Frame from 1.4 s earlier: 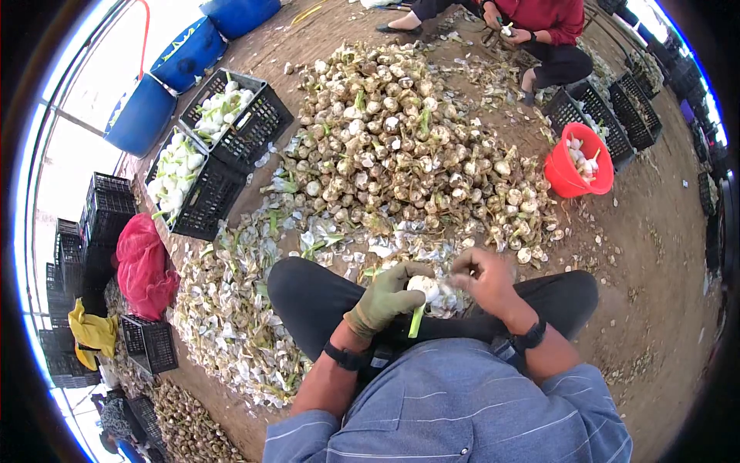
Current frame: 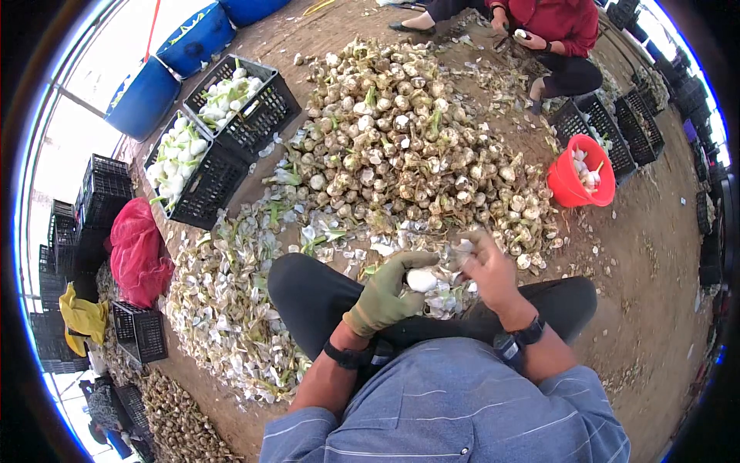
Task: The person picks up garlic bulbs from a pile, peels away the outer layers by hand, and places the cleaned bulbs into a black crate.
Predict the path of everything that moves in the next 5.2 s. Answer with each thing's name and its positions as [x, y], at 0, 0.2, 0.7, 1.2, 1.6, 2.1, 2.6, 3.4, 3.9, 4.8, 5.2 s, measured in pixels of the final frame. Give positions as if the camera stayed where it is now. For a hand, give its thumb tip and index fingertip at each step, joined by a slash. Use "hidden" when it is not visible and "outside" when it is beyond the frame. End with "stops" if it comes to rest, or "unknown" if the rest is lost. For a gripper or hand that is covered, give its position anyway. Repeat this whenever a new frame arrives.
white garlic bulb with green stem: [422, 279] [421, 280] [404, 273] [363, 219] hidden hidden hidden hidden hidden hidden hidden
garlic bulb with short green stem: hidden hidden hidden hidden hidden [477, 204] [446, 174] [506, 268] [488, 288] [498, 313] [494, 286]
left hand: [422, 293]/[429, 257] [421, 290]/[427, 255] [400, 288]/[417, 254] [362, 224]/[369, 209] [250, 117]/[271, 115] [395, 153]/[391, 147] [438, 161]/[426, 159] [505, 284]/[523, 247] [500, 302]/[494, 268] [493, 319]/[503, 283] [488, 275]/[490, 271]
right hand: [459, 253]/[456, 244] [439, 277]/[438, 265] [461, 256]/[450, 238] [435, 238]/[436, 238] [439, 258]/[446, 265] [471, 206]/[477, 204] [450, 178]/[452, 171] [509, 261]/[505, 246] [501, 291]/[496, 278] [527, 275]/[521, 271] [516, 294]/[516, 276]

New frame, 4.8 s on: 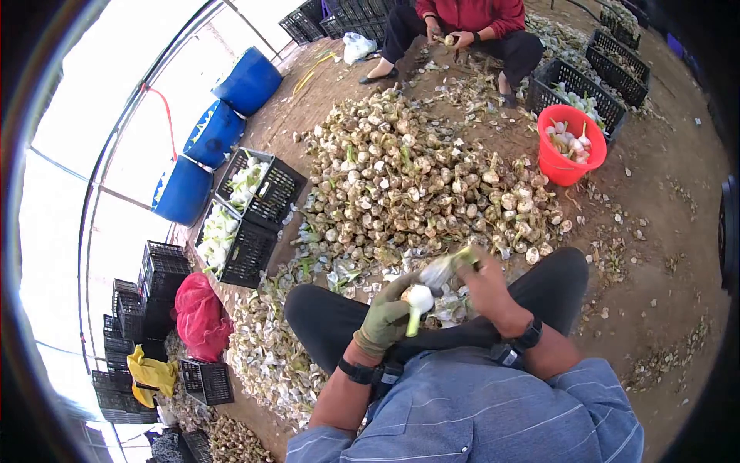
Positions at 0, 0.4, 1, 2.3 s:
garlic bulb with short green stem: [419, 300] [412, 278] [394, 256] [374, 262]
left hand: [408, 305]/[423, 274] [406, 270]/[420, 268] [389, 267]/[389, 245] [364, 267]/[367, 254]
right hand: [454, 263]/[451, 261] [428, 280]/[429, 265] [409, 271]/[413, 265] [382, 271]/[387, 262]

